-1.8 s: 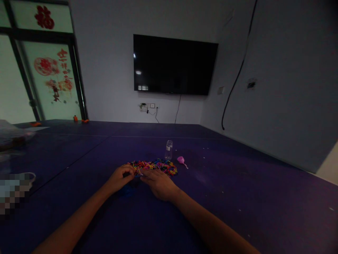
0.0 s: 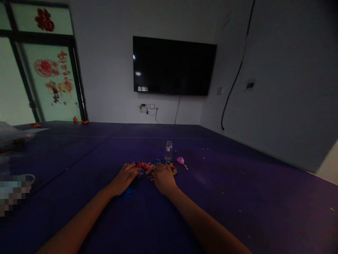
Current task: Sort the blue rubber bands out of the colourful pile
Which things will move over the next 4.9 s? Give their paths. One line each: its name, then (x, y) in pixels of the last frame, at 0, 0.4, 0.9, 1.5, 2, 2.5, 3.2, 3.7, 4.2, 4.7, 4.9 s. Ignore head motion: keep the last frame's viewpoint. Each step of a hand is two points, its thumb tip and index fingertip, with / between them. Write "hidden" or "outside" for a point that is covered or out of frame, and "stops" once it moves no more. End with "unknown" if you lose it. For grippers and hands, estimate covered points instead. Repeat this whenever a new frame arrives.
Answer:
left hand: (137, 172)/(142, 174) (138, 171)/(142, 171) (131, 168)/(138, 167) (133, 170)/(137, 166) (134, 170)/(138, 168) (133, 170)/(137, 165) (132, 168)/(136, 164) (132, 167)/(136, 165) (124, 164)/(132, 166) (112, 159)/(124, 169) (112, 159)/(125, 169)
right hand: (153, 174)/(152, 173) (154, 171)/(152, 169) (146, 171)/(140, 169) (145, 171)/(144, 173) (143, 172)/(145, 171) (145, 169)/(144, 170) (144, 167)/(143, 169) (144, 169)/(143, 170) (136, 173)/(135, 173) (140, 173)/(136, 175) (146, 172)/(142, 172)

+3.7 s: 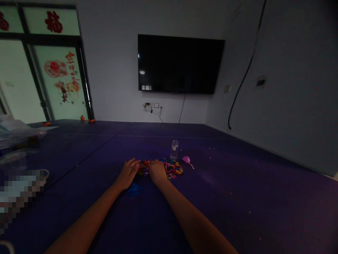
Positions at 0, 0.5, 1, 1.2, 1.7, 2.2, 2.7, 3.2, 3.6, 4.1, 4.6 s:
left hand: (138, 165)/(142, 163) (130, 162)/(138, 164) (119, 157)/(131, 167) (119, 157)/(132, 167) (127, 159)/(140, 170) (130, 161)/(138, 167) (131, 162)/(137, 168) (129, 161)/(134, 167) (132, 163)/(140, 166) (139, 170)/(144, 169) (137, 169)/(143, 166)
right hand: (150, 168)/(149, 169) (142, 171)/(141, 171) (146, 172)/(142, 173) (151, 171)/(148, 171) (149, 172)/(147, 173) (150, 173)/(146, 171) (153, 170)/(149, 167) (153, 170)/(152, 168) (174, 158)/(171, 154) (166, 167)/(164, 170) (169, 166)/(164, 163)

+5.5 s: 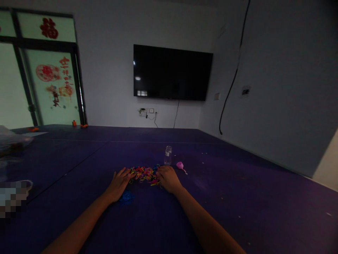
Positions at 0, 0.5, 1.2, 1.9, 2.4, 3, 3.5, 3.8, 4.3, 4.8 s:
blue rubber band: hidden hidden (156, 166) (136, 181) (129, 187) hidden hidden hidden hidden hidden
left hand: (129, 176)/(135, 175) (129, 176)/(135, 176) (132, 175)/(134, 174) (136, 181)/(138, 181) (133, 184)/(129, 188) (126, 169)/(125, 182) stops
right hand: (157, 173)/(157, 176) (156, 175)/(152, 175) (162, 164)/(155, 165) (144, 176)/(138, 182) (139, 184)/(131, 193) (170, 164)/(168, 170) (164, 169)/(163, 175) (163, 169)/(163, 176) (168, 166)/(167, 172) (170, 167)/(169, 173)

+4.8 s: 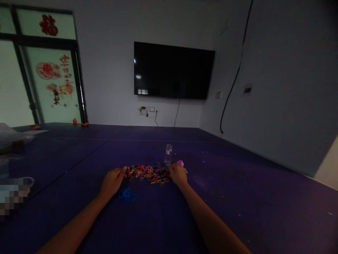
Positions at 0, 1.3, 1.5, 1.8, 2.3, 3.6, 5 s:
blue rubber band: (168, 169) (138, 178) (137, 179) (130, 186) hidden hidden hidden
left hand: (127, 167)/(126, 180) (144, 185)/(137, 185) (139, 179)/(136, 185) (129, 185)/(127, 188) (128, 169)/(124, 184) (126, 168)/(124, 183) (126, 168)/(125, 183)
right hand: (170, 165)/(169, 172) (143, 171)/(137, 178) (144, 171)/(136, 179) (160, 163)/(153, 168) (165, 165)/(164, 170) stops

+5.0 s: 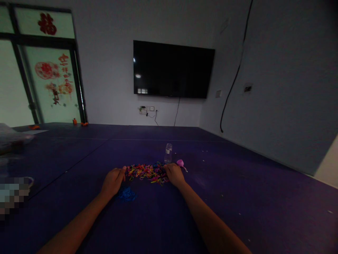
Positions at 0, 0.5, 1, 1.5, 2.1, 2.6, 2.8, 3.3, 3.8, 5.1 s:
blue rubber band: hidden (163, 166) (163, 168) (150, 172) (127, 184) hidden hidden hidden hidden hidden
left hand: (126, 167)/(125, 182) (126, 167)/(125, 182) (127, 167)/(125, 182) (137, 177)/(137, 172) (128, 179)/(126, 185) (127, 167)/(130, 178) (130, 167)/(136, 173) (122, 163)/(125, 172) stops
right hand: (165, 166)/(165, 172) (164, 168)/(163, 172) (165, 168)/(164, 169) (152, 173)/(148, 175) (155, 168)/(152, 168) (170, 163)/(167, 164) (170, 169)/(164, 164) (167, 170)/(164, 169) (169, 167)/(164, 166) (168, 168)/(163, 170)

